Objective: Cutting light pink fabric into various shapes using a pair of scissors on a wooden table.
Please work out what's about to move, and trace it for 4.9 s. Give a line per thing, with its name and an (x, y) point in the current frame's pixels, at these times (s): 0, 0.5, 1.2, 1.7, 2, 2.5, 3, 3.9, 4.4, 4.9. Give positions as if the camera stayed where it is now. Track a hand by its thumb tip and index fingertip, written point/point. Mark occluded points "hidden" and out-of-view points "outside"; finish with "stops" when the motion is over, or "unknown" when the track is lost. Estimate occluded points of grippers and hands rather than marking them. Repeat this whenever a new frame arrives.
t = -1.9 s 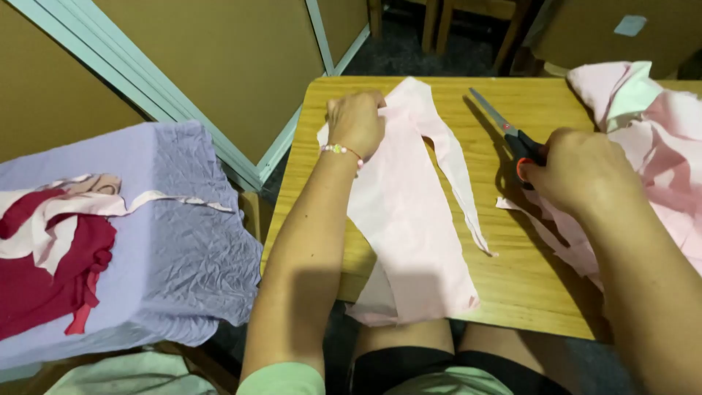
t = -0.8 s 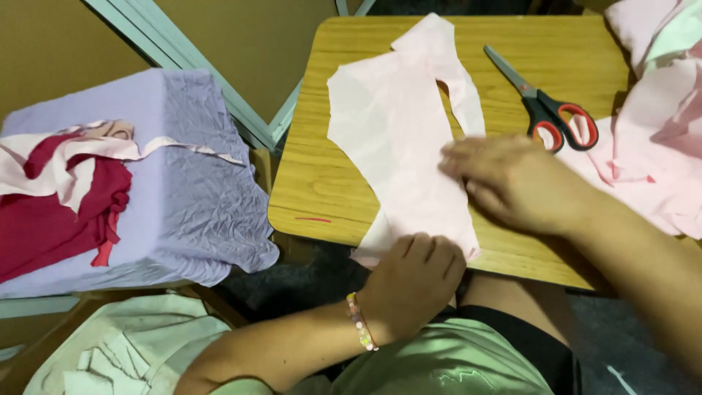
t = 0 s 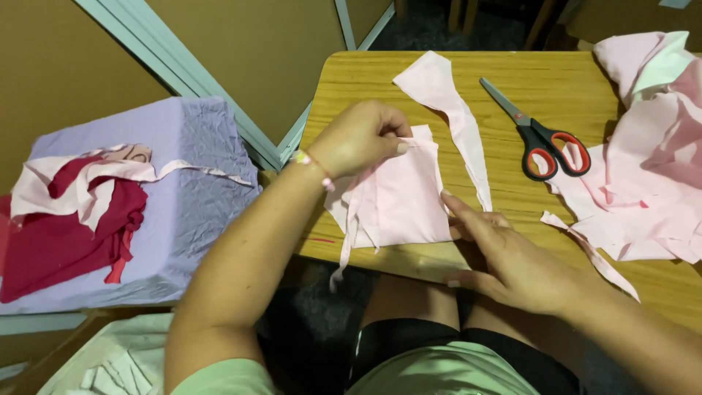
wide light pink fabric piece with a thin tail: (395, 195) (402, 187) (406, 180) (410, 179) (410, 178) (411, 179) (412, 179) (409, 178) (406, 175) (399, 175)
left hand: (405, 146)/(408, 147) (400, 140)/(408, 143) (404, 128)/(408, 131) (399, 125)/(402, 126) (403, 126)/(401, 123) (408, 119)/(404, 127) (411, 122)/(405, 123) (411, 123)/(406, 122) (403, 118)/(402, 112) (378, 146)/(370, 154)
right hand: (451, 282)/(445, 195) (454, 249)/(439, 200) (448, 225)/(446, 179) (457, 211)/(457, 180) (461, 207)/(462, 177) (463, 202)/(464, 172) (464, 204)/(468, 173) (431, 286)/(420, 197) (432, 283)/(412, 212) (427, 280)/(411, 213)

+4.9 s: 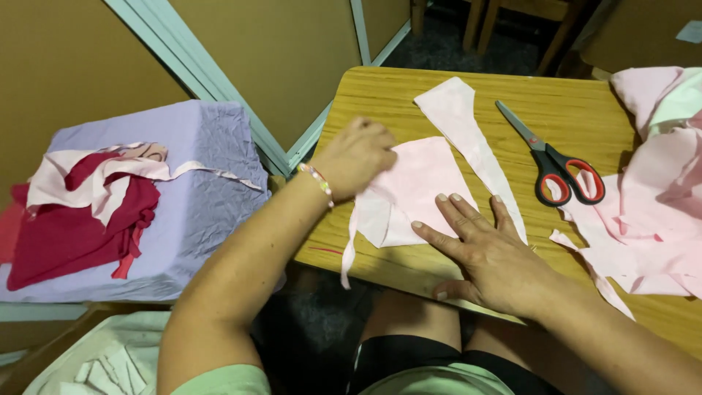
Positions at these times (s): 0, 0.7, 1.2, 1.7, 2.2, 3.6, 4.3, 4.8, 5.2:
scissors with black and red handles: (544, 151) (544, 151) (544, 151) (544, 151) (541, 151) (567, 149) (530, 304) (504, 260) (506, 252)
wide light pink fabric piece with a thin tail: (410, 191) (411, 191) (409, 191) (411, 191) (412, 181) (412, 181) (418, 176) stops
left hand: (391, 161)/(382, 168) (413, 190)/(405, 130) (449, 184)/(449, 144) (449, 185)/(454, 145) (474, 229)/(465, 160) (451, 269)/(449, 196) (432, 231)/(439, 230) (437, 220)/(442, 222) (434, 217)/(442, 215)
right hand: (432, 299)/(420, 229) (434, 294)/(415, 227) (432, 292)/(415, 227) (445, 303)/(423, 233) (574, 202)/(590, 200) (593, 186)/(614, 198) (546, 333)/(553, 361) (508, 282)/(518, 313) (508, 272)/(516, 305)

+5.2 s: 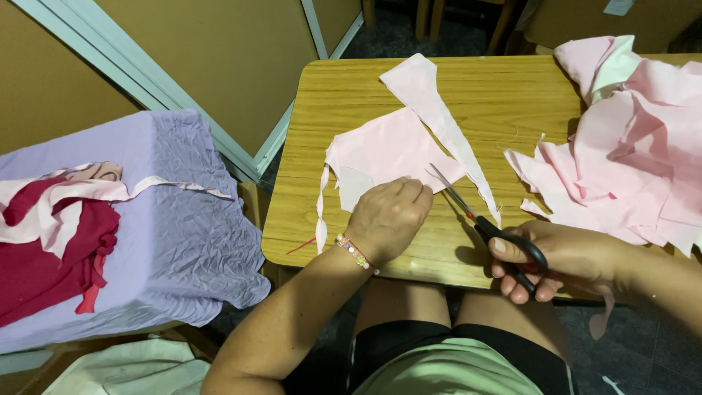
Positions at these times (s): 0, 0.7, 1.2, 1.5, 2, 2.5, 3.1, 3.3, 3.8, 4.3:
scissors with black and red handles: (483, 225) (479, 220) (477, 219) (475, 217) (474, 218) (469, 212) (465, 208) (463, 205) stops
left hand: (412, 200)/(419, 198) (417, 199)/(426, 189) (427, 187)/(432, 191) (426, 187)/(430, 195) (425, 189)/(428, 198) (426, 183)/(428, 195) (428, 184)/(429, 192) (424, 181)/(429, 193) (422, 183)/(428, 190) (434, 191)/(433, 187)
right hand: (487, 244)/(498, 274) (481, 238)/(500, 268) (482, 235)/(499, 269) (477, 233)/(496, 263) (472, 236)/(498, 261) (467, 227)/(492, 255) (463, 222)/(487, 252) (462, 222)/(487, 248) (461, 219)/(484, 249) (453, 217)/(478, 246)

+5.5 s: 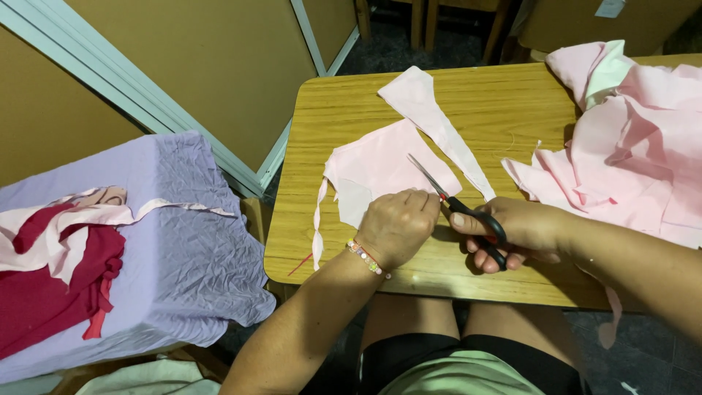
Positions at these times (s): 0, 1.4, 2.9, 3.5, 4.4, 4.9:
scissors with black and red handles: (454, 205) (447, 196) (441, 184) (440, 181) (438, 172) (437, 172)
right hand: (446, 219)/(472, 249) (440, 214)/(466, 239) (434, 197)/(458, 228) (431, 196)/(455, 223) (433, 189)/(453, 214) (432, 188)/(455, 212)

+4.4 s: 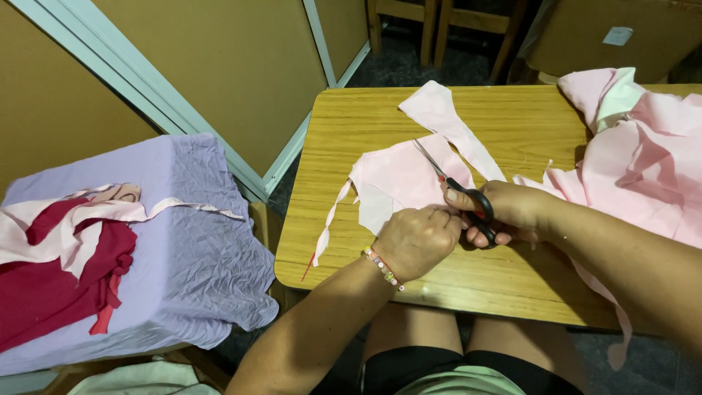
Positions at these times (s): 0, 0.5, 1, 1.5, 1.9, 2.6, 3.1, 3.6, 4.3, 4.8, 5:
scissors with black and red handles: (451, 184) (451, 184) (453, 180) (462, 184) (463, 186) (456, 175) (457, 177) (452, 171) (449, 168) (509, 134) (507, 146)
wide light pink fabric piece with a thin tail: (407, 181) (407, 181) (410, 181) (414, 186) (415, 189) (413, 187) (413, 187) (412, 190) (411, 193) (396, 190) (396, 194)
left hand: (451, 223)/(450, 228) (451, 223)/(451, 228) (453, 228)/(450, 230) (406, 141)/(402, 117) (426, 138)/(424, 142) (429, 131)/(426, 132) (429, 131)/(424, 130) (428, 138)/(424, 137) (431, 142)/(429, 140) (392, 140)/(390, 140) (392, 140)/(391, 140)
right hand: (446, 200)/(465, 227) (445, 199)/(467, 225) (445, 196)/(465, 219) (453, 200)/(476, 226) (453, 212)/(474, 231) (452, 206)/(464, 223) (452, 212)/(467, 224) (446, 205)/(461, 216) (442, 203)/(464, 215) (479, 171)/(482, 179) (486, 176)/(472, 178)

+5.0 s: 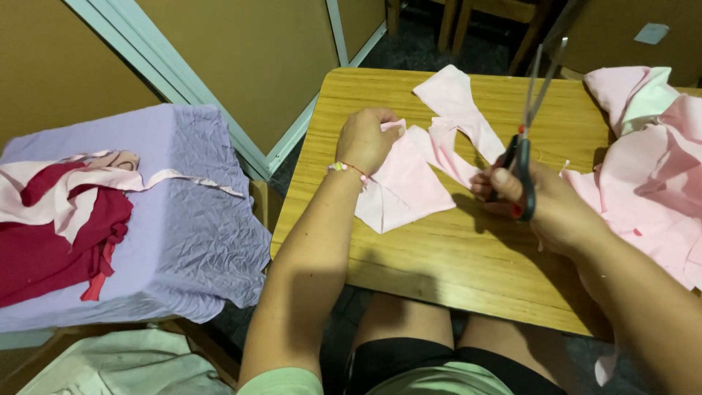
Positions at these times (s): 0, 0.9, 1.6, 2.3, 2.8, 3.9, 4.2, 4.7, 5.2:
scissors with black and red handles: (521, 142) (502, 273) (483, 258) (468, 242) (465, 242) (459, 234) (455, 228) stops
wide light pink fabric piece with a thin tail: (399, 183) (390, 168) stops
folded light pink fabric strip: (448, 157) (464, 166) stops
left hand: (400, 126)/(398, 126) (420, 200)/(412, 189) (409, 213)/(412, 226) (412, 210)/(414, 225) (417, 209)/(418, 222) (426, 208)/(418, 224) (426, 208)/(418, 224) (425, 209)/(419, 224) (428, 217)/(424, 215)
right hand: (495, 172)/(480, 173) (522, 311)/(520, 334) (487, 276)/(501, 314) (465, 259)/(488, 291) (461, 261)/(486, 291) (455, 252)/(479, 282) (449, 244)/(475, 275) (450, 240)/(476, 272) (445, 244)/(473, 273)

